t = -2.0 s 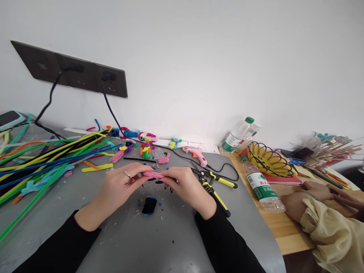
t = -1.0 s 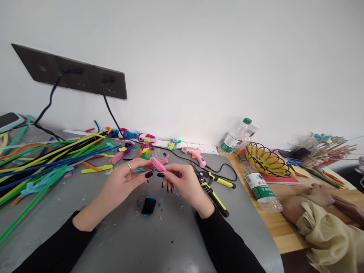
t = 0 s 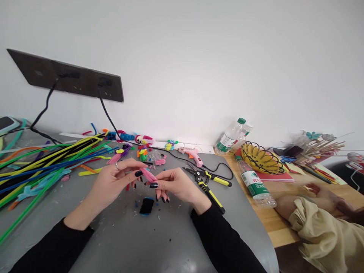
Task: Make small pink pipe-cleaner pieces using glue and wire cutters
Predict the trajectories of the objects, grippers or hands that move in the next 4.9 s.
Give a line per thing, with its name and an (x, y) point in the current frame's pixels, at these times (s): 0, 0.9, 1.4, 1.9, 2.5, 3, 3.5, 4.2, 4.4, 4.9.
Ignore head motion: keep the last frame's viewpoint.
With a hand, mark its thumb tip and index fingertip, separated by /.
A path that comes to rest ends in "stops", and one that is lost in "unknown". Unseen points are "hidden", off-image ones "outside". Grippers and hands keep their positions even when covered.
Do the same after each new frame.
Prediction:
folded pink pipe-cleaner piece: (149, 175) (152, 171) (149, 166) (147, 161) (148, 161) (150, 162) (149, 163) (148, 164) (151, 164) (153, 165)
black and yellow wire cutters: (204, 180) (205, 185) (208, 202) (166, 202) (156, 202) (159, 201) (162, 199) (162, 202) (163, 203) (166, 202)
left hand: (144, 170)/(145, 168) (139, 170)/(140, 171) (134, 167)/(130, 168) (131, 166)/(126, 168) (136, 168)/(131, 172) (136, 165)/(133, 164) (129, 159)/(136, 162) (136, 165)/(138, 183) (140, 169)/(140, 183) (141, 171)/(140, 185)
right hand: (151, 183)/(149, 188) (221, 209)/(218, 189) (209, 221)/(206, 210) (162, 224)/(170, 217) (147, 214)/(158, 214) (146, 214)/(161, 216) (148, 212)/(164, 216) (153, 215)/(165, 215) (154, 216)/(164, 217) (156, 216)/(166, 219)

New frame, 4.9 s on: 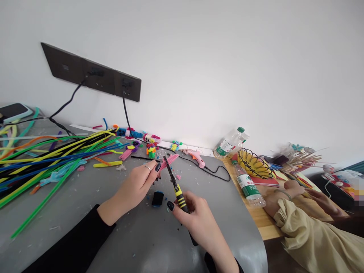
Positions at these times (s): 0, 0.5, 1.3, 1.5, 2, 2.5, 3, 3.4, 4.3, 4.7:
folded pink pipe-cleaner piece: (168, 162) (158, 153) (170, 150) (169, 155) (167, 160) stops
black and yellow wire cutters: (179, 194) (205, 187) (207, 182) stops
left hand: (158, 166)/(156, 178) (154, 154)/(147, 173) (168, 144)/(160, 163) (166, 148)/(158, 167) (159, 156)/(158, 167) (160, 157)/(162, 165) (158, 159)/(162, 164) (159, 159)/(162, 165) (160, 159)/(162, 165) (162, 158)/(158, 170)
right hand: (169, 205)/(177, 209) (208, 198)/(209, 186) (172, 150)/(171, 150) (171, 155)/(169, 157) (167, 161)/(163, 159) (169, 161)/(162, 160) (169, 162)/(163, 161) (167, 166)/(162, 161) stops

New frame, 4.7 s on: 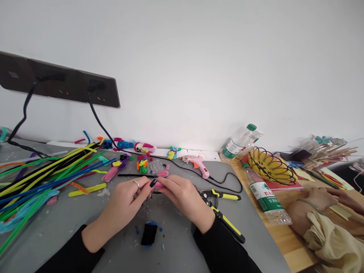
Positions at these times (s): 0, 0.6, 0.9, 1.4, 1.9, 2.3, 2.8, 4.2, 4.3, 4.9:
left hand: (151, 181)/(149, 195) (152, 179)/(147, 195) (149, 180)/(153, 190) (152, 183)/(155, 187) (149, 185)/(156, 185) (150, 181)/(155, 184) (150, 183)/(154, 184) (154, 179)/(155, 178) stops
right hand: (159, 188)/(154, 181) (161, 185)/(153, 179) (161, 185)/(151, 183) (161, 185)/(150, 186) (160, 185)/(153, 188) (162, 183)/(155, 184) (160, 186)/(155, 184) (162, 181)/(152, 184) stops

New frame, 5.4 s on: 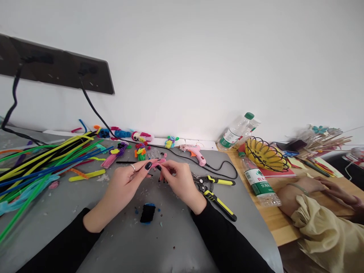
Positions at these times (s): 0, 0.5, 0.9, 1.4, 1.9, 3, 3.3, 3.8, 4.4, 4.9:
folded pink pipe-cleaner piece: (156, 163) (163, 162) (157, 169) (154, 175) (150, 165) (144, 160) (146, 160) (149, 161) (147, 163) (143, 163)
pink hot glue gun: (194, 152) (194, 152) (194, 152) (194, 152) (194, 152) (199, 147) (193, 139) (178, 151) (175, 152) (174, 152)
left hand: (150, 165)/(156, 163) (163, 176)/(166, 162) (151, 169)/(159, 160) (152, 171)/(154, 177) (144, 162)/(145, 161) (146, 162)/(141, 158) (145, 161)/(142, 159) (145, 163)/(142, 162) (143, 166)/(138, 163) (140, 167)/(135, 162)
right hand: (161, 167)/(154, 172) (161, 167)/(159, 174) (158, 167)/(156, 173) (150, 179)/(149, 181) (180, 150)/(176, 153) (199, 153)/(202, 152) (191, 147)/(198, 151) (182, 159)/(183, 157) (180, 159)/(181, 160) (178, 157)/(178, 155)

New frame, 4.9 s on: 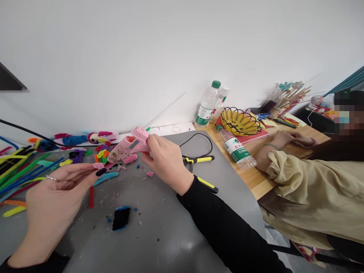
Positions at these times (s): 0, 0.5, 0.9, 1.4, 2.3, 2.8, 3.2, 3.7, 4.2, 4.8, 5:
folded pink pipe-cleaner piece: (103, 166) (101, 166) (101, 165) (101, 164) (106, 163) (104, 162) (105, 160) (107, 162) (113, 166) (116, 170) (115, 169)
pink hot glue gun: (131, 145) (130, 144) (130, 144) (130, 144) (135, 140) (137, 139) (141, 136) (167, 135) (169, 141) stops
left hand: (97, 173)/(92, 168) (96, 173)/(91, 166) (97, 172)/(92, 167) (96, 172)/(92, 166) (96, 172)/(92, 165) (95, 167)/(96, 165) (96, 168)/(96, 166) (94, 170)/(97, 165) (97, 173)/(103, 171) (99, 177)/(110, 175) (98, 175)/(102, 165)
right hand: (144, 148)/(144, 146) (144, 147)/(143, 145) (147, 147)/(143, 146) (149, 146)/(144, 145) (153, 143)/(149, 142) (156, 143)/(150, 142) (158, 142)/(153, 142) (168, 142)/(172, 139) (113, 175)/(125, 158) (103, 186)/(112, 171) (105, 181)/(109, 168)

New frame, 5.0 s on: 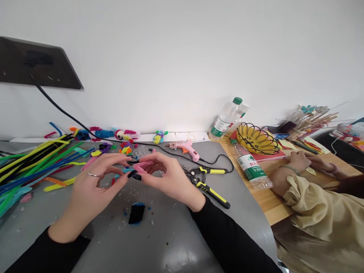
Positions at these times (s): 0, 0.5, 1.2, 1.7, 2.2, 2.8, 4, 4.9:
folded pink pipe-cleaner piece: (140, 167) (136, 170) (134, 173) (134, 172) (135, 172) (136, 172) (134, 168) (120, 186)
black and yellow wire cutters: (201, 177) (201, 177) (201, 177) (201, 177) (201, 177) (201, 177) (200, 177) (219, 192)
left hand: (126, 170)/(130, 161) (126, 171)/(133, 169) (126, 170)/(131, 173) (128, 171)/(134, 171) (129, 172)/(134, 170) (128, 173)/(134, 173) (123, 168)/(129, 168) (108, 194)/(113, 185)
right hand: (134, 176)/(136, 165) (134, 181)/(134, 164) (137, 174)/(136, 173) (139, 172)/(137, 173) (140, 171)/(136, 173) (140, 171)/(137, 174) (215, 196)/(208, 173) (232, 213)/(229, 202)

